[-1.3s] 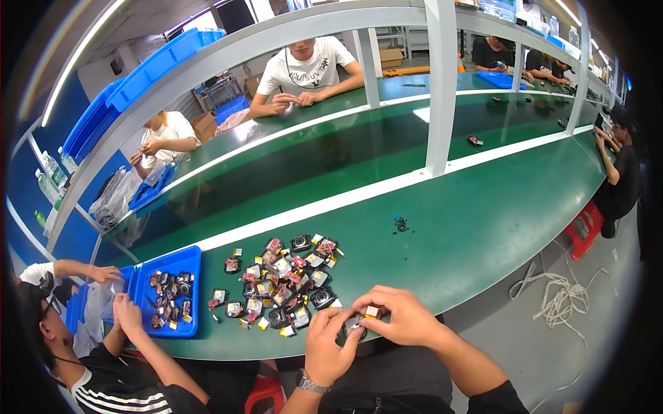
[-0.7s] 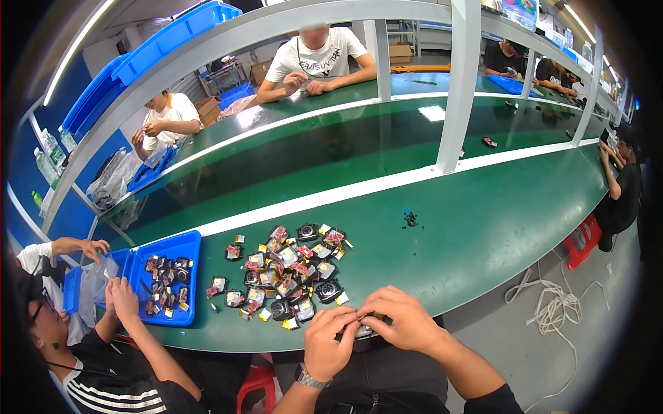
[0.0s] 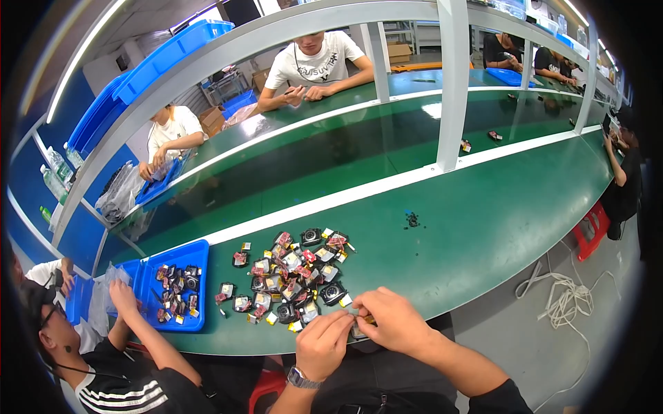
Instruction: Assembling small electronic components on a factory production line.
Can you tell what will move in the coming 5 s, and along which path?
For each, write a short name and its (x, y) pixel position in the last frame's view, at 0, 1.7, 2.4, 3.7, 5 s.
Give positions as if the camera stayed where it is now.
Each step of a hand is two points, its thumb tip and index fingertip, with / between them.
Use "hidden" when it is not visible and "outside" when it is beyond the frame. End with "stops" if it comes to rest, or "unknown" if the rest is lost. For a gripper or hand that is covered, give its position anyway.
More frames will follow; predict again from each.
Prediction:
black mini camera assembly with circuit board: (358, 324) (354, 339) (349, 342) (347, 347) (355, 351)
left hand: (349, 321)/(349, 317) (349, 346)/(351, 335) (345, 349)/(346, 342) (342, 354)/(340, 345) (342, 358)/(341, 346)
right hand: (359, 320)/(358, 307) (363, 346)/(361, 338) (358, 348)/(353, 343) (353, 354)/(349, 347) (356, 361)/(358, 354)

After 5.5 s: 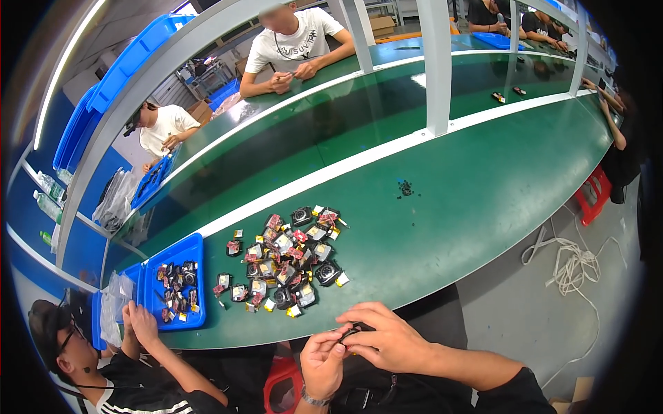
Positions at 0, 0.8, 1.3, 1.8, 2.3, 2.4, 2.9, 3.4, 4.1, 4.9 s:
black mini camera assembly with circuit board: (352, 335) (356, 330) (353, 331) (350, 337) (352, 332) (352, 331) (351, 331) (354, 326) (332, 135) (277, 145)
left hand: (339, 346)/(335, 334) (337, 347)/(331, 334) (338, 343)/(330, 331) (339, 343)/(333, 332) (339, 343)/(333, 331) (341, 342)/(334, 329) (337, 345)/(330, 332) (334, 346)/(325, 332) (320, 319)/(321, 313) (329, 318)/(327, 309)
right hand: (351, 351)/(348, 342) (352, 350)/(344, 342) (357, 345)/(348, 337) (360, 343)/(355, 338) (361, 342)/(359, 336) (358, 342)/(355, 334) (354, 346)/(346, 334) (352, 350)/(348, 334) (345, 143)/(344, 127) (348, 233)/(330, 219)

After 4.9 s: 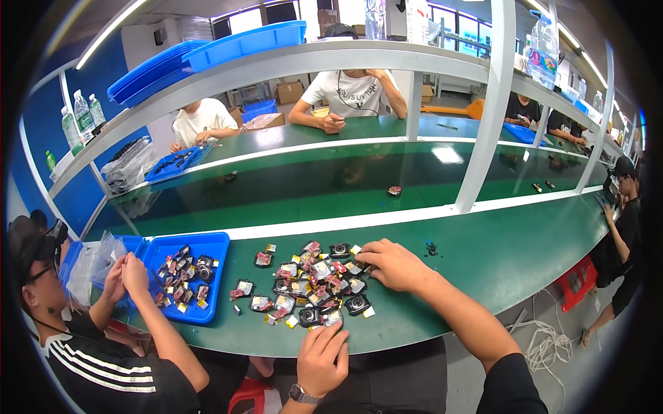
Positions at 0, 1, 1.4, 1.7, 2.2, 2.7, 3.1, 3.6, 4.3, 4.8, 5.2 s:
red circuit board with battery: hidden (398, 306) (396, 311) (412, 301) (455, 289) (455, 287) (424, 324) (364, 351) (358, 356) (359, 356) (353, 358)
tiny black button part: hidden hidden hidden hidden hidden hidden (386, 342) (356, 353) hidden hidden hidden
left hand: (343, 345)/(344, 336) (334, 349)/(338, 341) (332, 348)/(336, 342) (341, 351)/(345, 343) (426, 287)/(425, 278) (428, 279)/(427, 280) (392, 335)/(394, 333) (348, 355)/(350, 350) (350, 360)/(348, 354) (357, 361)/(349, 357) (351, 359)/(345, 357)
right hand: (372, 275)/(360, 259) (400, 316)/(396, 292) (402, 315)/(393, 293) (414, 302)/(415, 291) (453, 288)/(456, 278) (453, 284)/(455, 274) (425, 323)/(426, 314) (363, 356)/(367, 339) (360, 356)/(367, 350) (361, 358)/(364, 351) (355, 360)/(360, 353)

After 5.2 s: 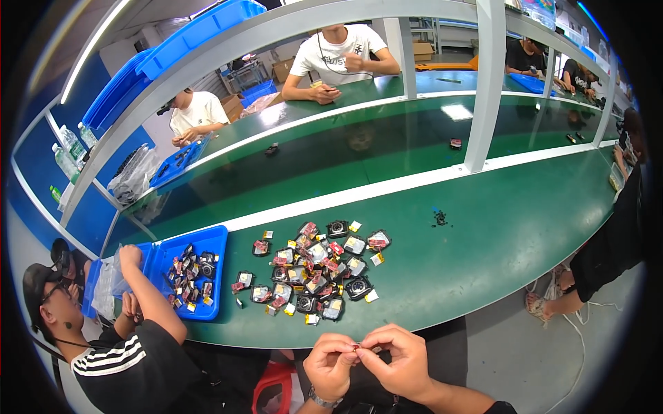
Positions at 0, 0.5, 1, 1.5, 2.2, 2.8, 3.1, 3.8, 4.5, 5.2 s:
left hand: (354, 349)/(348, 347) (334, 359)/(336, 353) (334, 366)/(322, 354) (347, 362)/(330, 352) (353, 353)/(343, 344) (344, 351)/(338, 342) (348, 347)/(339, 341) (342, 348)/(335, 340) (345, 351)/(336, 341) (344, 355)/(334, 345)

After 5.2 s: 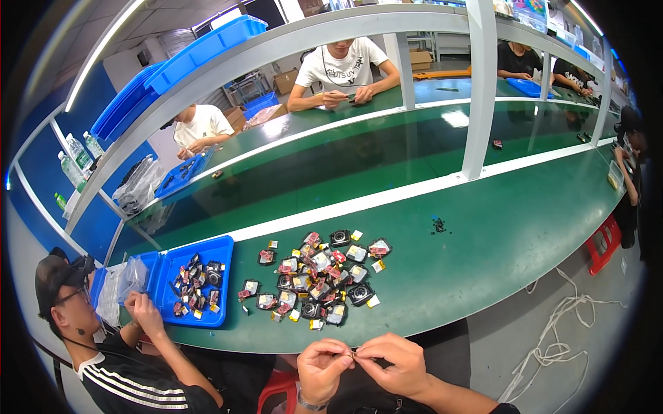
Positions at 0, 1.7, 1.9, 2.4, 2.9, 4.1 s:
right hand: (359, 357)/(360, 352) (355, 361)/(356, 353) (353, 363)/(355, 355) (360, 351)/(365, 341) (359, 356)/(353, 345) (363, 350)/(364, 333)

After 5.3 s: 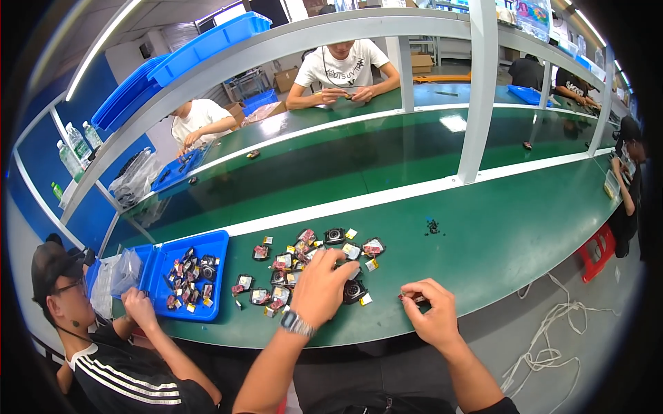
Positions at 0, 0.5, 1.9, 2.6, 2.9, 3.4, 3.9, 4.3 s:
red circuit board with battery: (405, 298) (409, 291) (411, 289) (395, 297) (396, 300) (412, 302) (379, 325) hidden
black camera housing with grey screen: (351, 252) (347, 253) (353, 344) (352, 329) (354, 327) stops
left hand: (345, 276)/(352, 266) (347, 257)/(348, 250) (350, 345)/(347, 328) (348, 341)/(343, 320) (352, 340)/(347, 319) (353, 338)/(346, 318) (355, 337)/(353, 314) (360, 339)/(361, 313)
right hand: (405, 298)/(404, 289) (407, 293)/(408, 282) (415, 293)/(409, 275) (402, 300)/(406, 280) (403, 301)/(404, 291) (407, 301)/(404, 292) (382, 324)/(374, 318) (382, 331)/(364, 316)

